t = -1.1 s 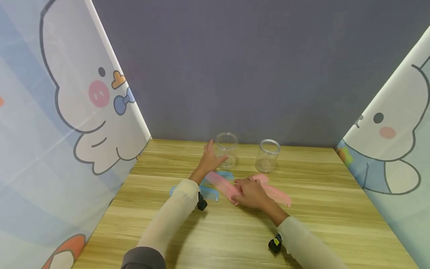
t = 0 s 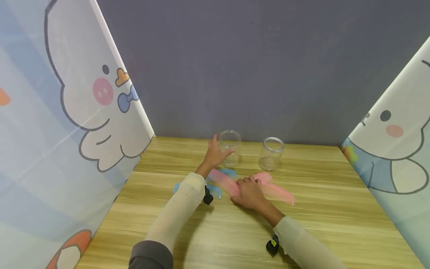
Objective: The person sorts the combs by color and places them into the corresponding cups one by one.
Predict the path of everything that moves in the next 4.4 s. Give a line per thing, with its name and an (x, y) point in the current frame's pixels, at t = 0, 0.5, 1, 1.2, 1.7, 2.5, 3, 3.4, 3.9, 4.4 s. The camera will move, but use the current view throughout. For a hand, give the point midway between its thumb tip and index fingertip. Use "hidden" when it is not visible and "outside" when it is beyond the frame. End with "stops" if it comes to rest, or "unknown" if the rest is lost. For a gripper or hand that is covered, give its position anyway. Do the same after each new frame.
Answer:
pink comb: (226, 183) (227, 182) (231, 179) (234, 178) (241, 174) (252, 163) (258, 162) (260, 153) (254, 144) (253, 141)
right hand: (234, 194) (235, 191) (240, 188) (244, 188) (254, 183) (267, 172) (274, 170) (276, 161) (267, 150) (266, 144)

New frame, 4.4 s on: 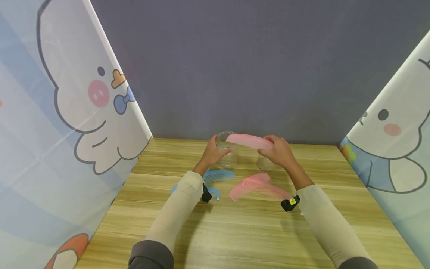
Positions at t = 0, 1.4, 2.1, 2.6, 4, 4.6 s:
pink comb: (251, 141) (231, 146) stops
right hand: (264, 145) (258, 136) (265, 158) (278, 173) (285, 200) (285, 196)

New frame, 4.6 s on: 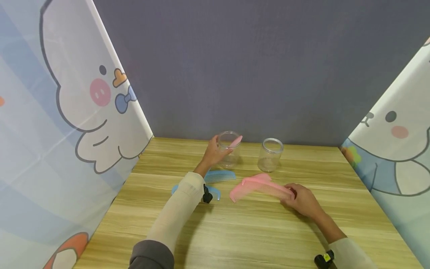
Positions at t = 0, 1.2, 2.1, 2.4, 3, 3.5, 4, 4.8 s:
pink comb: (269, 187) (271, 179) (270, 165) (269, 156) (261, 142) (254, 138) (247, 136) (234, 143)
right hand: (286, 197) (290, 186) (290, 171) (289, 162) (280, 148) (270, 144) (262, 136) (260, 143)

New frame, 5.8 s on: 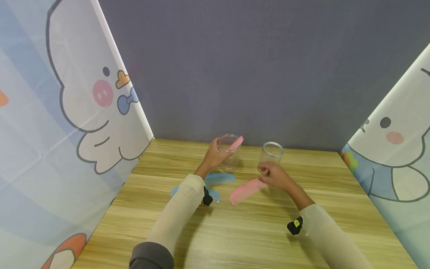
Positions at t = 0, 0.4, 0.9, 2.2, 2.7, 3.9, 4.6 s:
pink comb: (249, 189) (249, 189) (249, 189) (251, 190) (253, 188) (263, 172) (261, 153)
right hand: (261, 175) (263, 181) (265, 188) (267, 191) (270, 190) (283, 174) (283, 155)

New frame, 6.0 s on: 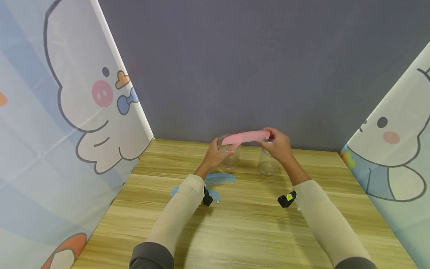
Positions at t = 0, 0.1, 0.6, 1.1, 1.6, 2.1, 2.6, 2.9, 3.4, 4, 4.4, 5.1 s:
pink comb: (247, 137) (245, 137) (234, 144) stops
blue comb: (216, 179) (216, 179) (216, 179) (216, 179) (216, 179) (216, 179) (214, 179) (214, 178) (214, 177) (214, 174) (215, 173) (222, 171)
left hand: (227, 145) (227, 145) (228, 145) (221, 147) (207, 163) (200, 179) (198, 185) (197, 186) (195, 183) (196, 178) (199, 176) (206, 173)
right hand: (262, 136) (260, 134) (258, 134) (267, 137) (277, 141) (277, 145) (274, 150) stops

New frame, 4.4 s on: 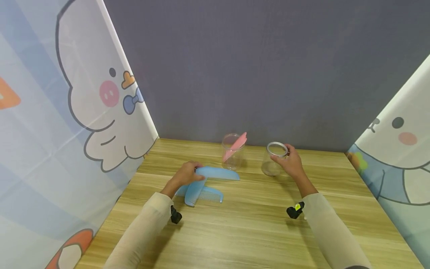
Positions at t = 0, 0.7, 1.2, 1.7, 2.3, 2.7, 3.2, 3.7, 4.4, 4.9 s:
blue comb: (218, 173) (225, 170) (235, 164) (246, 154) (256, 148) (260, 147) (263, 147) (268, 147) (274, 155) (274, 155)
left hand: (203, 176) (209, 173) (218, 166) (228, 155) (241, 149) (246, 146) (253, 143) (259, 142) (256, 151) (235, 154)

